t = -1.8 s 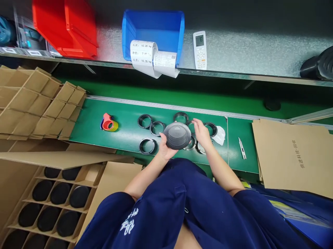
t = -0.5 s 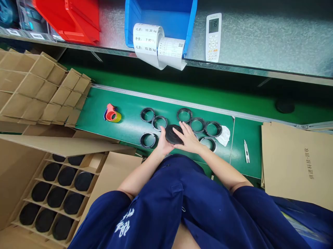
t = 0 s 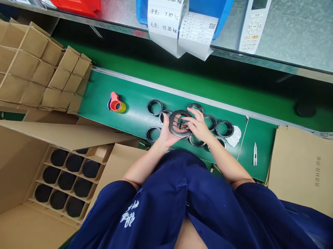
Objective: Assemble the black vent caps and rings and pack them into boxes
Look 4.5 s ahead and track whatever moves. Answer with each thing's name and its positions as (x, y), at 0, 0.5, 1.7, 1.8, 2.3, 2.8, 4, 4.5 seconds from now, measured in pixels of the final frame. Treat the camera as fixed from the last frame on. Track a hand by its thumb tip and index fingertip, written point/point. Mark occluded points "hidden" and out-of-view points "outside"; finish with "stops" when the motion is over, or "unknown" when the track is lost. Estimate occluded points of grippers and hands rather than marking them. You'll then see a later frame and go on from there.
black round vent cap: (181, 123) (184, 122) (188, 128) (189, 124) (186, 129) (184, 132) (186, 133) (188, 130)
left hand: (164, 113)/(182, 113) (167, 110)/(189, 113) (167, 113)/(193, 116) (172, 114)/(195, 120) (186, 131)/(189, 119) (185, 132)/(185, 121) (184, 137)/(184, 126) (186, 134)/(184, 122)
right hand: (188, 123)/(182, 119) (197, 120)/(184, 118) (201, 148)/(185, 118) (210, 133)/(189, 113) (203, 118)/(179, 128) (203, 121)/(178, 131) (205, 121)/(182, 127) (205, 120)/(185, 121)

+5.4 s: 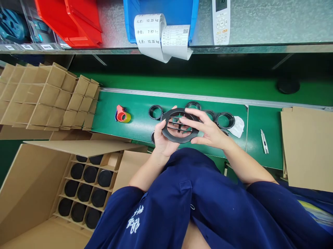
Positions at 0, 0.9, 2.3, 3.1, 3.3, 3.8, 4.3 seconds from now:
black round vent cap: (180, 125) (174, 119) (176, 120) (175, 119) (172, 118) (172, 117) (175, 119)
left hand: (165, 117)/(183, 110) (151, 123)/(162, 105) (162, 126)/(168, 110) (154, 117)/(177, 112) (153, 116)/(181, 115) (152, 115)/(181, 115) (166, 117)/(168, 108)
right hand: (193, 145)/(181, 121) (173, 132)/(178, 130) (179, 130)/(184, 133) (178, 128)/(176, 130) (178, 127)/(175, 126) (178, 127)/(175, 125) (197, 114)/(193, 111)

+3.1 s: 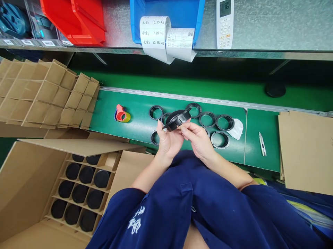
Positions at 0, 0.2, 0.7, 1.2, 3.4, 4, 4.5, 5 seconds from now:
black round vent cap: (177, 120) (174, 118) (174, 118) (176, 119) (194, 109) stops
black round vent cap: (275, 89) (275, 89) (275, 89) (275, 89) hidden (203, 100) (178, 123) (157, 124)
left hand: (157, 117)/(180, 112) (155, 116)/(183, 115) (155, 114)/(183, 115) (168, 117)/(170, 109) unknown
right hand: (181, 128)/(179, 130) (182, 127)/(178, 126) (182, 127)/(177, 125) (200, 114)/(196, 112) (253, 79)/(254, 86) (199, 116)/(191, 126) (188, 113)/(176, 113) (170, 130)/(166, 123)

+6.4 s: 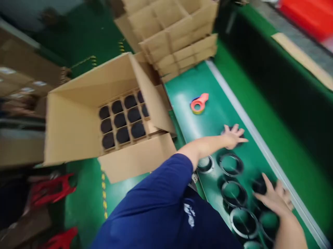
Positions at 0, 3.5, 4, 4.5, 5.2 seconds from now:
flat printed cardboard sheet: outside outside hidden (43, 130) (119, 127)
large cardboard box with dividers: (112, 121) (112, 121) (112, 121) (112, 121) (125, 133)
left hand: (225, 144)/(244, 139) outside outside (35, 181)/(60, 179) (64, 170)/(68, 170)

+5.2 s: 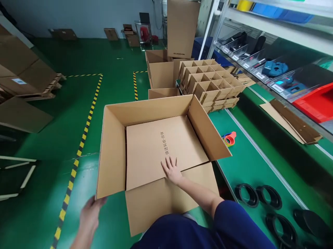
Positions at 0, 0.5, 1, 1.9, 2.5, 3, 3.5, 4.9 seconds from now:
large cardboard box with dividers: (162, 156) (167, 152) (170, 152) (167, 153) (163, 140) (164, 140) (160, 148) (144, 157)
left hand: (108, 197)/(107, 199) (100, 162)/(114, 164) (117, 156)/(120, 149) (128, 188)/(123, 188) (125, 170)/(118, 173) (124, 164)/(126, 168) (105, 161)/(105, 169) (137, 147)/(135, 140)
right hand: (165, 174)/(161, 163) (179, 167)/(175, 151) unknown

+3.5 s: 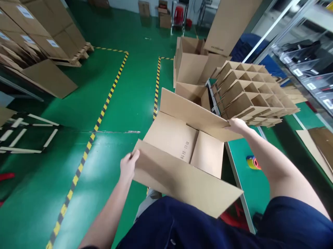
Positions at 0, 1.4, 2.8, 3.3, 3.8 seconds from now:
large cardboard box with dividers: (185, 151) (164, 152) (179, 157) stops
red and blue tape dispenser: (253, 163) (253, 163) (187, 132) (160, 142) (162, 142)
left hand: (136, 153)/(134, 161) (162, 144)/(161, 135) (177, 146)/(171, 138) (142, 149)/(146, 147) (136, 128)/(139, 133)

